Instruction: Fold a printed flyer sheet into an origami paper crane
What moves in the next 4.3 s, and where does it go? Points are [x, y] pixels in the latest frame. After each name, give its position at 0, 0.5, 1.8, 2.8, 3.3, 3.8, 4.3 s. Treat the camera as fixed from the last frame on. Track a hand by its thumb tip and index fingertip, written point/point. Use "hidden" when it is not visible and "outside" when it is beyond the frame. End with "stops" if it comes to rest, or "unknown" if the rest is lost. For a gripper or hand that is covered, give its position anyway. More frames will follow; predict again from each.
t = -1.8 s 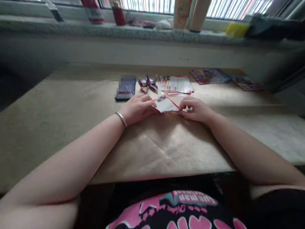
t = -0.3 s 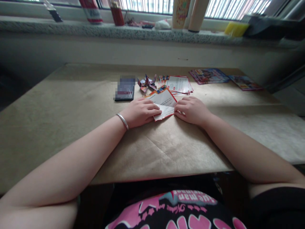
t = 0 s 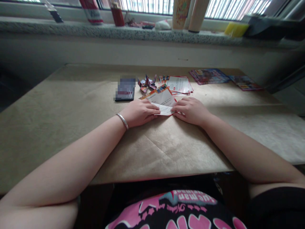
left hand: [158, 116]/[161, 115] [158, 109]/[159, 112] [157, 111]/[157, 111] [155, 109]/[156, 108] [156, 109]/[157, 107] [155, 108]/[156, 106] [160, 115]/[161, 105]
right hand: [174, 113]/[172, 112] [174, 113]/[171, 114] [172, 110]/[166, 109] [172, 110]/[168, 111] [172, 110]/[168, 111] [172, 109]/[167, 110] [176, 109]/[171, 109]

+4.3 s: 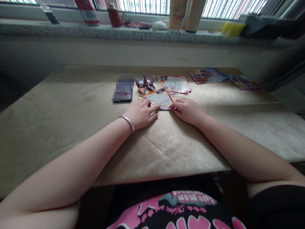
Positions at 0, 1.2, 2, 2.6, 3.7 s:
left hand: [158, 116]/[159, 106] [162, 117]/[163, 107] [162, 117]/[167, 108] stops
right hand: [174, 109]/[169, 109] [175, 109]/[172, 110] [175, 109]/[169, 111] [180, 110]/[174, 112] [174, 111]/[168, 112]

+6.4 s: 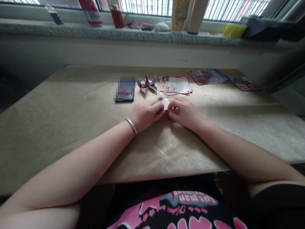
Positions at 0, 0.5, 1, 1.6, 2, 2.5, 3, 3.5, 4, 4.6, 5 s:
left hand: [162, 111]/[159, 112] [161, 107]/[158, 108] [154, 100]/[152, 102] [153, 101]/[152, 102] [158, 104]/[156, 106] [165, 109]/[162, 112] [165, 109]/[161, 111] [161, 109]/[157, 111] stops
right hand: [171, 112]/[170, 112] [173, 112]/[174, 112] [178, 108]/[178, 108] [180, 105]/[178, 103] [174, 109]/[174, 109] [171, 112]/[171, 113] [172, 111]/[172, 112] [178, 111]/[178, 111] [179, 111]/[179, 112] [181, 110]/[181, 111] [183, 111]/[182, 111]

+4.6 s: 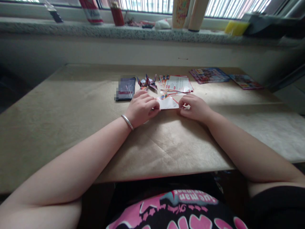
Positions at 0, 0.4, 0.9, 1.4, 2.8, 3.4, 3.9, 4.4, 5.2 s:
printed flyer sheet: [168, 102] [168, 103] [168, 103] [169, 102] [170, 108] [169, 112] [164, 110] [167, 109] [168, 103]
left hand: [160, 107]/[156, 109] [160, 108]/[157, 110] [159, 107]/[155, 109] [158, 107]/[153, 109] [156, 111]/[159, 114] [161, 115]/[162, 113] [160, 117]/[159, 111] [160, 122]/[162, 111] [158, 111]/[159, 111]
right hand: [181, 109]/[181, 110] [184, 110]/[183, 110] [184, 110]/[184, 110] [186, 110]/[186, 110] [180, 105]/[175, 103] [180, 104]/[175, 101] [179, 105]/[175, 105] [179, 106]/[174, 105] [174, 114]/[172, 113]

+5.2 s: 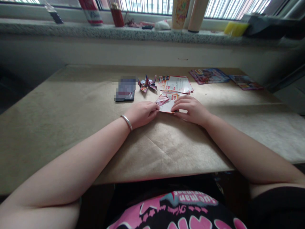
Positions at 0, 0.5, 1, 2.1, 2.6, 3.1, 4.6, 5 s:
printed flyer sheet: [168, 104] [173, 109] [175, 109] [174, 108] [173, 107] [170, 109] [173, 107] [173, 107]
left hand: [158, 112]/[159, 111] [160, 119]/[167, 116] [160, 117]/[166, 112] [162, 118]/[168, 113] [163, 117]/[167, 112] [163, 119]/[169, 111] [164, 115]/[166, 113] [161, 114]/[162, 114]
right hand: [174, 114]/[172, 114] [176, 110]/[177, 113] [178, 108]/[181, 110] [174, 108]/[177, 108] [175, 107]/[177, 108] [171, 108]/[173, 109] [173, 107]/[176, 109] [173, 108]/[176, 109]

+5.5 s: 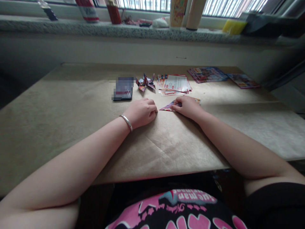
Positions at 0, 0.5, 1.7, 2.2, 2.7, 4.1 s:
printed flyer sheet: [172, 106] [168, 105] [171, 104] [173, 103] [170, 104] [166, 102]
left hand: [154, 112]/[156, 113] [160, 113]/[164, 111] [163, 117]/[164, 109] [164, 118]/[164, 109] [163, 117]/[164, 110] [157, 114]/[159, 110]
right hand: [171, 107]/[174, 108] [169, 104]/[171, 106] [175, 103]/[178, 105] [178, 105]/[178, 105] [173, 106]/[174, 106] [167, 109]/[159, 110]

